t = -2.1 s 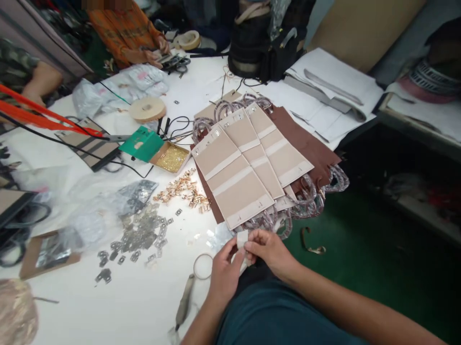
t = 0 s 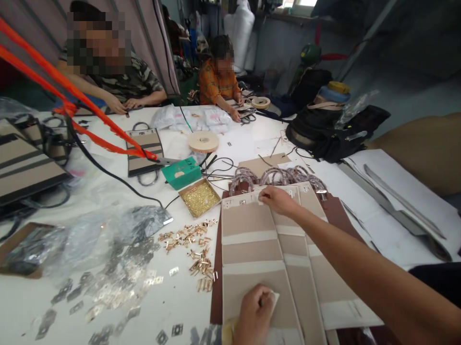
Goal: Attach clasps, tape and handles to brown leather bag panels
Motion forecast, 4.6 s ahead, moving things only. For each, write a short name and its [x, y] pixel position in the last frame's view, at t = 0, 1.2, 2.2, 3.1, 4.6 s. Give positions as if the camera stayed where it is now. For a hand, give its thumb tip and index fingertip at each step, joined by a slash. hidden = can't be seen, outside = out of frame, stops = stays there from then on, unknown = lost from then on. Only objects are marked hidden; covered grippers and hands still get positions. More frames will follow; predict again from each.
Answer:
white adhesive tape strip: [272, 303] outside [246, 341] [252, 304] [252, 327]
yellow tape backing paper: [229, 331] outside [215, 317] [219, 321] [209, 320]
left hand: [274, 295]/[276, 306] [276, 299]/[271, 275] [256, 286]/[261, 292] [256, 289]/[260, 272] [262, 294]/[264, 299]
right hand: [263, 199]/[263, 202] [275, 289]/[274, 287] [255, 247]/[258, 250] [241, 196]/[241, 194] [228, 202]/[229, 203]

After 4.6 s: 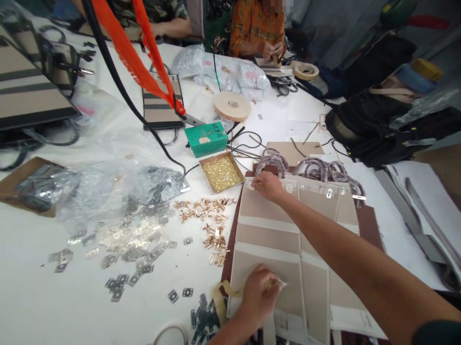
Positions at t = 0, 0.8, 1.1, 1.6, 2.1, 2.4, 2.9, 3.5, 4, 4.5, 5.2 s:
white adhesive tape strip: [271, 316] [273, 304] [298, 329] outside [321, 325] [308, 305] [304, 302] [312, 332] [299, 328] [302, 332] [290, 313]
beige striped bag panel: [267, 249] [267, 249] [267, 249] [267, 249] [267, 249] [267, 249] [267, 249] [269, 250] [233, 252] [233, 246] [233, 246]
beige striped bag panel: [316, 264] [316, 264] [316, 264] [316, 264] [316, 264] [316, 264] [316, 264] [338, 248] [298, 256] [291, 241] [291, 241]
yellow tape backing paper: [222, 295] [224, 294] [237, 308] [265, 312] [263, 289] [251, 281] [252, 275] [250, 293] [231, 323] [235, 313] [225, 298]
left hand: [279, 285]/[282, 290] [276, 282]/[278, 276] [303, 288]/[284, 253] [335, 316]/[332, 318] [324, 280]/[325, 288] [309, 279]/[311, 282] [308, 275]/[308, 279] [315, 303]/[317, 303] [296, 296]/[298, 288] [303, 279]/[301, 268] [289, 272]/[289, 260]
right hand: [254, 183]/[254, 185] [263, 208]/[260, 206] [312, 283]/[304, 271] [347, 311]/[337, 306] [339, 265]/[337, 270] [346, 196]/[342, 198] [332, 185]/[333, 184] [303, 219]/[292, 213] [278, 227]/[274, 218] [307, 273]/[301, 272] [294, 265]/[295, 265]

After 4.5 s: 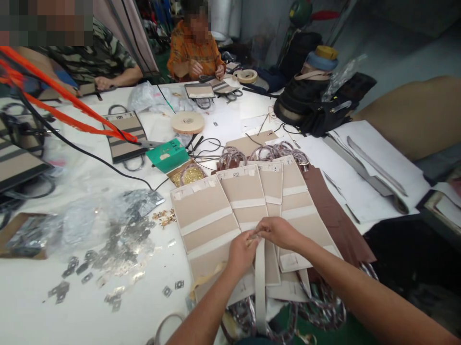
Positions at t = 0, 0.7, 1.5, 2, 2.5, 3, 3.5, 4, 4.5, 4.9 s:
white adhesive tape strip: [260, 278] [252, 268] [246, 261] [247, 260] [249, 269] [254, 283] [251, 276] [249, 266] [249, 267] [240, 277]
yellow tape backing paper: [205, 281] [203, 278] [204, 275] [203, 274] [204, 274] [203, 281] [203, 281] [205, 280] [204, 281] [193, 285]
left hand: [258, 240]/[258, 233] [250, 239]/[251, 231] [245, 239]/[245, 240] [244, 244]/[247, 236] [249, 242]/[246, 245] [254, 248]/[254, 249] [252, 248]/[251, 252] [250, 249]/[250, 253] [251, 249]/[249, 253] [231, 236]/[230, 240]
right hand: [260, 234]/[257, 236] [251, 232]/[253, 233] [235, 175]/[237, 178] [234, 173]/[236, 169] [238, 182]/[236, 175] [254, 242]/[257, 244] [234, 182]/[234, 185] [219, 177]/[221, 178] [220, 180]/[219, 171] [241, 258]/[240, 246]

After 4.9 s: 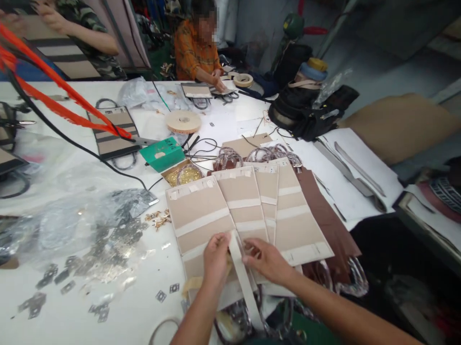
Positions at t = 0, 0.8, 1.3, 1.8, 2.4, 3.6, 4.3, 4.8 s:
white adhesive tape strip: [243, 273] outside [317, 281] [313, 244] [286, 225] [269, 205] [283, 214] [273, 229]
beige striped bag panel: [297, 213] [297, 213] [297, 213] [297, 213] [297, 213] [297, 213] [292, 216] [290, 222]
yellow tape backing paper: [192, 286] [218, 328] [230, 288] [223, 248] [218, 235] stops
left hand: [232, 233]/[231, 238] [388, 261]/[350, 258] [324, 265]/[306, 254] [317, 244]/[307, 225] [282, 215]/[283, 216] [271, 207]/[262, 192] [287, 210]/[286, 215] [280, 210]/[279, 216]
right hand: [243, 255]/[240, 243] [348, 316]/[326, 295] [325, 267]/[314, 260] [320, 236]/[312, 234] [289, 210]/[287, 213] [276, 198]/[273, 195] [294, 167]/[291, 170] [281, 159]/[283, 151]

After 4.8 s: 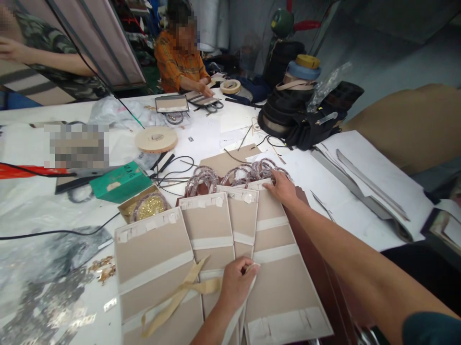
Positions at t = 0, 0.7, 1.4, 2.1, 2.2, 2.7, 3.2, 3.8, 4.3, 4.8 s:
white adhesive tape strip: [243, 297] [258, 296] [281, 290] [284, 269] [289, 278] [269, 272] [269, 272] [269, 275] [279, 280] [291, 287]
beige striped bag panel: [282, 263] [288, 273] [296, 278] stops
left hand: [256, 265]/[256, 272] [266, 290]/[270, 283] [290, 294]/[286, 270] [286, 274]/[286, 279] [288, 275]/[289, 279] [274, 278]/[275, 272] [274, 279]/[275, 271] [276, 281]/[276, 272] [286, 290]/[279, 271] [292, 291]/[292, 283]
right hand: [265, 184]/[268, 173] [321, 204]/[321, 195] [296, 290]/[289, 291] [296, 258]/[296, 263] [301, 238]/[299, 241] [291, 198]/[288, 198] [294, 197]/[291, 197] [293, 197]/[294, 189] [300, 222]/[302, 210] [296, 286]/[296, 289]

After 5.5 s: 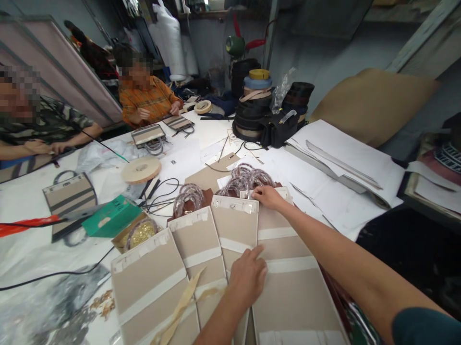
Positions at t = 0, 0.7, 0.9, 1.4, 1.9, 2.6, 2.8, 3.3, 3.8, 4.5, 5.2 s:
white adhesive tape strip: hidden hidden hidden hidden hidden [245, 293] [241, 292] [238, 316] [228, 333] outside outside
left hand: [263, 271]/[267, 272] [257, 269]/[260, 273] [257, 270]/[260, 272] [258, 274]/[261, 275] [260, 280]/[262, 279] [247, 304]/[249, 282] [247, 301]/[232, 263] [238, 290]/[239, 294] [240, 285]/[240, 289] [235, 284]/[236, 287] [237, 299]/[233, 314]
right hand: [253, 195]/[255, 198] [246, 195]/[245, 197] [245, 196]/[245, 196] [247, 198]/[247, 191] [246, 212]/[251, 192] [251, 237]/[253, 216] [248, 284]/[244, 276] [245, 277]/[245, 282] [226, 209]/[228, 211] [227, 210]/[230, 200] [237, 321]/[230, 294]

